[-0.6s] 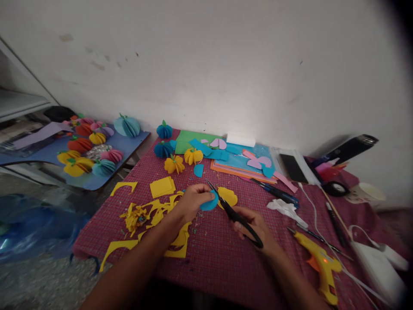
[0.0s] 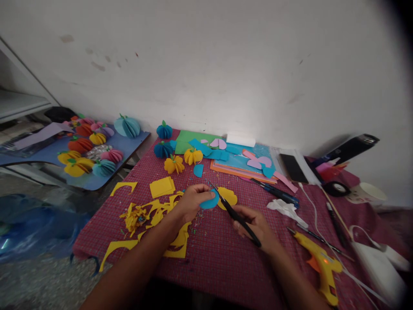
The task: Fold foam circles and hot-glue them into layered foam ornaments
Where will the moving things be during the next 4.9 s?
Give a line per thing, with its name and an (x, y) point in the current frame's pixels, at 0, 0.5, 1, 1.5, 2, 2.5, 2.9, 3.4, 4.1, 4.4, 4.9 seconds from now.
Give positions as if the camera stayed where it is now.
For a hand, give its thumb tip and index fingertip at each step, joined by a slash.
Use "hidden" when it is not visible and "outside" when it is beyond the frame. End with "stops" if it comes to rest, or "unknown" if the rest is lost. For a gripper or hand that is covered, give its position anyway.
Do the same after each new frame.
black-handled scissors: (232, 213) (232, 214) (233, 214) (234, 215) (234, 214) (234, 214) (242, 214) (238, 217) (234, 215) (246, 201) (253, 196)
rounded blue foam piece: (210, 201) (210, 201) (210, 202) (210, 203) (211, 204) (211, 205) (211, 203) (211, 205) (210, 204) (210, 193) (205, 181)
left hand: (217, 194)/(210, 196) (217, 196)/(210, 198) (216, 196)/(210, 198) (217, 197)/(211, 200) (218, 198)/(212, 201) (218, 201)/(212, 202) (218, 199)/(211, 200) (220, 202)/(212, 202) (218, 199)/(211, 201) (214, 189)/(210, 189) (200, 178)/(201, 176)
right hand: (232, 222)/(227, 214) (234, 224)/(227, 214) (235, 223)/(227, 215) (237, 224)/(227, 214) (236, 223)/(227, 214) (237, 223)/(230, 215) (245, 223)/(235, 211) (241, 228)/(232, 215) (235, 224)/(229, 218) (246, 211)/(240, 204) (252, 203)/(249, 201)

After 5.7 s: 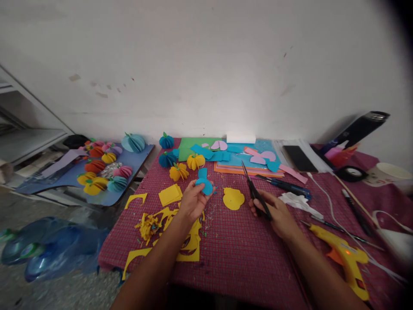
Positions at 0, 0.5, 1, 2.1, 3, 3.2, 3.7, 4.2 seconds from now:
black-handled scissors: (255, 193) (255, 194) (255, 196) (240, 210) (239, 214) stops
rounded blue foam piece: (205, 187) (206, 184) (206, 185) (213, 197) stops
left hand: (205, 183)/(200, 183) (205, 182)/(200, 183) (212, 187)/(202, 179) (221, 193)/(215, 191) (221, 197)/(215, 196) stops
right hand: (254, 201)/(251, 196) (254, 201)/(251, 196) (253, 203)/(249, 196) (242, 219)/(235, 213) (239, 222)/(233, 215) stops

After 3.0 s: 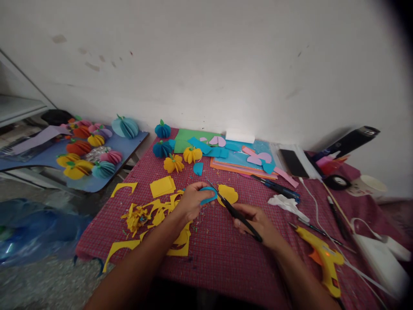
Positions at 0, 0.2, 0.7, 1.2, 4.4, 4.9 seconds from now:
left hand: (217, 193)/(211, 192) (217, 193)/(211, 192) (218, 194)/(211, 191) (218, 193)/(212, 190) (222, 201)/(215, 198) (221, 201)/(214, 198)

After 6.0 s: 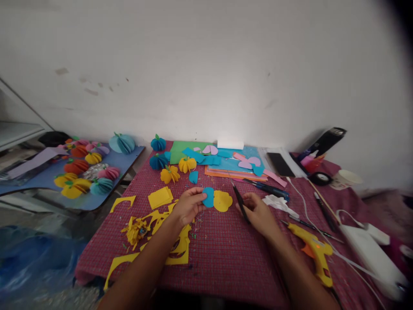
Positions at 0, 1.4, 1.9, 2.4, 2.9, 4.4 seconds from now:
black-handled scissors: (241, 203) (257, 211) stops
rounded blue foam piece: (208, 197) (219, 216) (224, 220) (225, 232) (225, 228) (224, 227)
left hand: (208, 195)/(204, 192) (222, 217)/(223, 217) (224, 223)/(221, 226) (199, 188)/(199, 185) (198, 181)/(197, 180) (195, 180)/(196, 176)
right hand: (236, 204)/(241, 201) (225, 219)/(225, 227) (232, 226)/(228, 226) (234, 237)/(230, 236) (231, 235)/(229, 237) (231, 235)/(231, 239)

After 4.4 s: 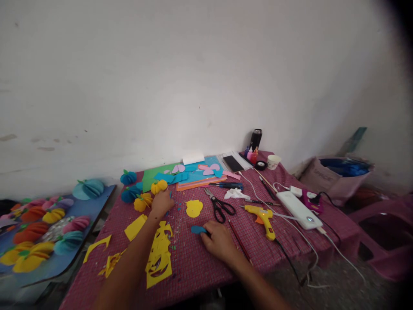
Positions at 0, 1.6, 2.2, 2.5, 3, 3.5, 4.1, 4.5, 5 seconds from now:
blue foam half-circle: (172, 195) (173, 198) (180, 201) (182, 200) (183, 205) (176, 202) (182, 197) stops
blue foam half-circle: (219, 173) hidden (187, 199) (188, 197) (188, 202) (184, 199) (187, 197) stops
left hand: (169, 199)/(169, 196) (177, 194)/(180, 197) (178, 194)/(183, 199) (179, 194)/(185, 199) (186, 201)/(187, 206) (177, 195)/(177, 204) (184, 200)/(183, 205) (179, 197)/(183, 202) (178, 195)/(182, 200)

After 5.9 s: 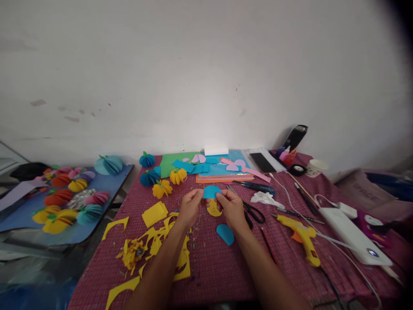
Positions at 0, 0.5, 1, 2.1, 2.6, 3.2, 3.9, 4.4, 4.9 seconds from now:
blue foam half-circle: (212, 192) (211, 193) (206, 190) (208, 192) (208, 192) (212, 192) (193, 189) (190, 195) (190, 195)
blue foam half-circle: (212, 191) (211, 192) (207, 189) (209, 191) (208, 192) (213, 191) (193, 189) (191, 195) (191, 195)
left hand: (203, 190)/(207, 196) (209, 195)/(209, 197) (207, 194)/(205, 196) (209, 195)/(208, 198) (206, 195)/(206, 198) (203, 197)/(207, 191) (190, 192)/(189, 185) (177, 181)/(178, 182) (192, 191)/(192, 183)
right hand: (216, 194)/(217, 200) (216, 194)/(216, 199) (212, 197)/(212, 201) (214, 196)/(214, 199) (213, 196)/(214, 201) (216, 193)/(220, 200) (215, 193)/(216, 194) (222, 190)/(219, 192) (240, 219)/(237, 216)

